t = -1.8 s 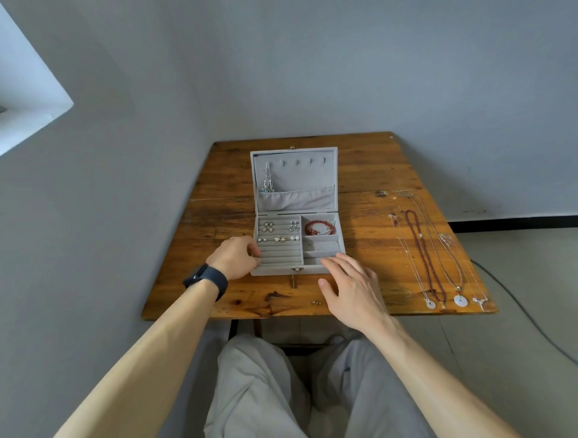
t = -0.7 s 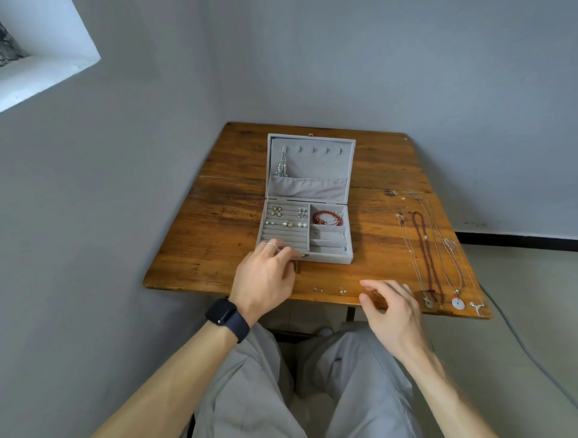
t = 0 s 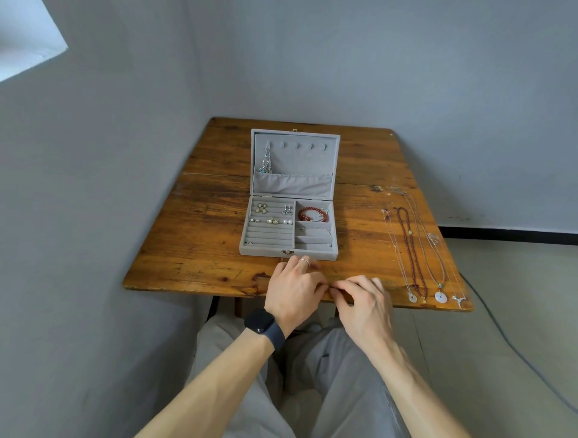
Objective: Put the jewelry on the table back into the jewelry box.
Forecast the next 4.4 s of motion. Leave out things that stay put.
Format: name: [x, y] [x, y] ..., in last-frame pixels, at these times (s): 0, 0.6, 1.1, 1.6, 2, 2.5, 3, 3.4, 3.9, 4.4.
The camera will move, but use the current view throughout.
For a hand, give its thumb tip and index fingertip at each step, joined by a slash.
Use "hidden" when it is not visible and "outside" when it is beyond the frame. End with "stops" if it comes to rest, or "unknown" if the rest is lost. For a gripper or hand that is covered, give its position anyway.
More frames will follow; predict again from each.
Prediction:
small silver stud earring: [327, 286] [285, 251] [283, 246] stops
small silver stud earring: [331, 287] [328, 284] [325, 284] [325, 284] [296, 237] [286, 243] hidden hidden hidden hidden
left hand: [325, 282]/[324, 284] [283, 246]/[281, 246] [282, 240]/[281, 244] [286, 241]/[271, 233] [273, 242]/[276, 241] [274, 255]/[282, 243] [270, 256]/[282, 238] [276, 247]/[288, 231] [269, 265]/[285, 244] [287, 247]/[297, 227]
right hand: [335, 293]/[335, 286] [332, 289]/[330, 288] [330, 289]/[328, 287] [329, 286]/[326, 286] [299, 236]/[296, 240] [290, 240]/[285, 244] [296, 236]/[290, 231] [307, 268]/[305, 242] [307, 275]/[309, 244] [339, 263]/[337, 242]

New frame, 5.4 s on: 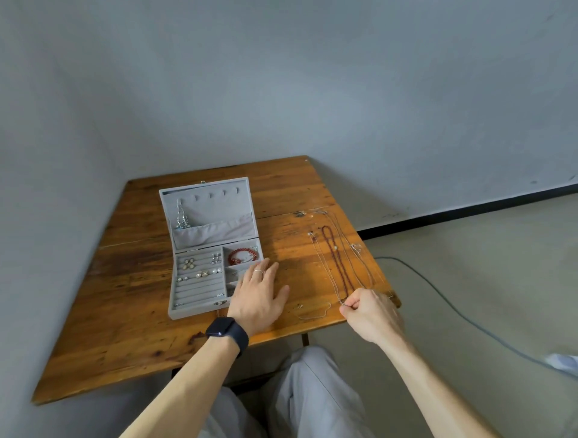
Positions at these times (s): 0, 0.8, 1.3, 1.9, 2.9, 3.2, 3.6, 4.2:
thin silver necklace with round pendant: [327, 268] [332, 271] [305, 280] [205, 220] [187, 197] [190, 201] [194, 200] [200, 198]
left hand: [286, 282]/[278, 261] [339, 256]/[342, 260] [273, 229]/[279, 234] [145, 165]/[159, 177] [173, 155]/[179, 165] [183, 160]/[187, 167] [184, 166]/[187, 172] [185, 191]/[182, 196]
right hand: [344, 302]/[346, 302] [346, 290]/[349, 290] [332, 319]/[336, 317] [239, 246]/[242, 244] [209, 206]/[204, 207] [187, 175]/[185, 172] [189, 176]/[187, 180] [204, 191]/[206, 193]

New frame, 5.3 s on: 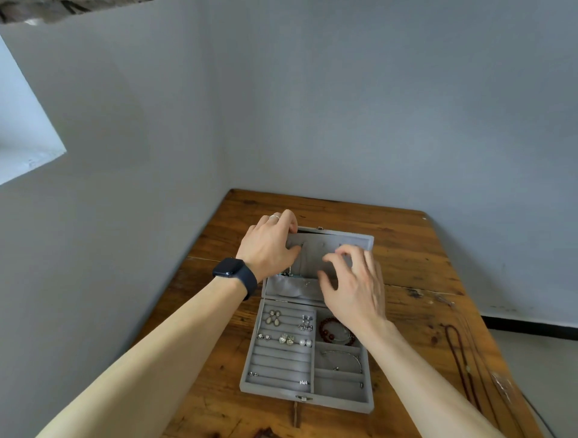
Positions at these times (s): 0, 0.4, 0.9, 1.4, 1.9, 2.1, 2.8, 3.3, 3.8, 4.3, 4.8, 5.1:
dark red cord necklace: [461, 366] [461, 366] [461, 366] [461, 366] [461, 366] [461, 366] [458, 393] [469, 394] [488, 393] [416, 372] [352, 389] [331, 364]
left hand: [299, 243]/[294, 227] [293, 241]/[299, 218] [292, 240]/[298, 219] [342, 298]/[345, 257] outside outside/[447, 432] outside/[445, 431] outside [541, 395]/[561, 416] [410, 296]/[416, 311] [329, 353]/[285, 361] [255, 345]/[265, 359]
right hand: [324, 275]/[329, 261] [319, 280]/[317, 277] [314, 288]/[308, 279] [393, 367]/[387, 346] outside outside outside outside outside outside outside [430, 407]/[422, 406]

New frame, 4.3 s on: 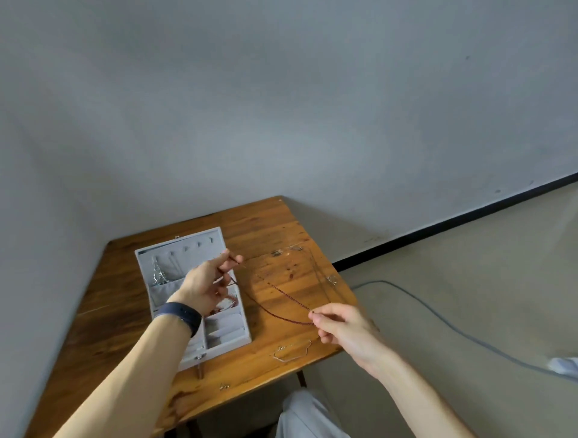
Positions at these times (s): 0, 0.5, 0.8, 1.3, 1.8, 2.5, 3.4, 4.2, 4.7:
dark red cord necklace: [273, 301] [227, 332] [213, 326] [174, 284] [161, 247] [183, 251] [189, 259] stops
left hand: [230, 252]/[240, 260] [160, 302]/[142, 325] [124, 331]/[134, 336] [84, 258]/[90, 260] [101, 206]/[102, 212] [166, 213]/[168, 214] [187, 243]/[184, 243] [173, 246]/[170, 248] [173, 252]/[169, 238]
right hand: [312, 318]/[309, 317] [285, 315]/[281, 317] [265, 311]/[263, 313] [225, 299]/[225, 300] [196, 262]/[195, 262] [199, 270]/[198, 267] [192, 245]/[192, 247] [192, 247]/[196, 248] [210, 269]/[207, 259]

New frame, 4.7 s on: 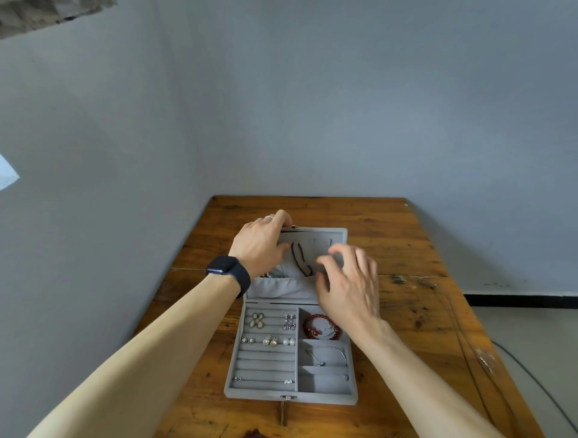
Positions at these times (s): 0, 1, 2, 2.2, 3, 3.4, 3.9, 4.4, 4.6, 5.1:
brown cord necklace with white disc pendant: [478, 371] [478, 371] [478, 371] [471, 367] [458, 384] [446, 407] [345, 339] [295, 245] [290, 216] [312, 221]
left hand: [288, 241]/[287, 222] [307, 277]/[317, 240] outside/[412, 405] outside/[413, 407] outside [443, 353]/[454, 359] [293, 280]/[293, 291] [215, 189]/[219, 203] [229, 143]/[233, 159] [304, 146]/[302, 157]
right hand: [325, 279]/[324, 264] [343, 319]/[339, 296] outside outside outside outside outside [350, 291]/[350, 285] [328, 268]/[328, 264] [324, 272]/[318, 273]

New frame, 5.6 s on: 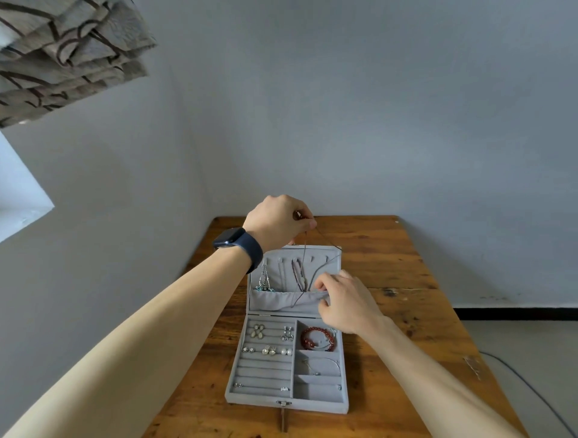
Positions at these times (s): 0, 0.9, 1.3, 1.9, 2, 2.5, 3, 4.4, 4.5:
brown cord necklace with white disc pendant: [307, 264] [309, 241] [305, 258] [303, 262] [305, 261] [314, 269] [312, 267] [315, 273] [312, 274]
left hand: [314, 218]/[309, 223] [294, 199]/[294, 205] [298, 223]/[296, 224] [312, 236]/[310, 236] [315, 235]/[314, 236] [303, 256]/[304, 262] [301, 257]/[295, 260] [293, 298]/[294, 297] [292, 297]/[293, 297]
right hand: [321, 297]/[317, 285] [322, 262]/[323, 275] [323, 283]/[327, 294] [318, 276]/[317, 263] [309, 257]/[314, 252] [325, 258]/[326, 259] [321, 259]/[324, 262] [322, 282]/[324, 278] [320, 284]/[322, 283]

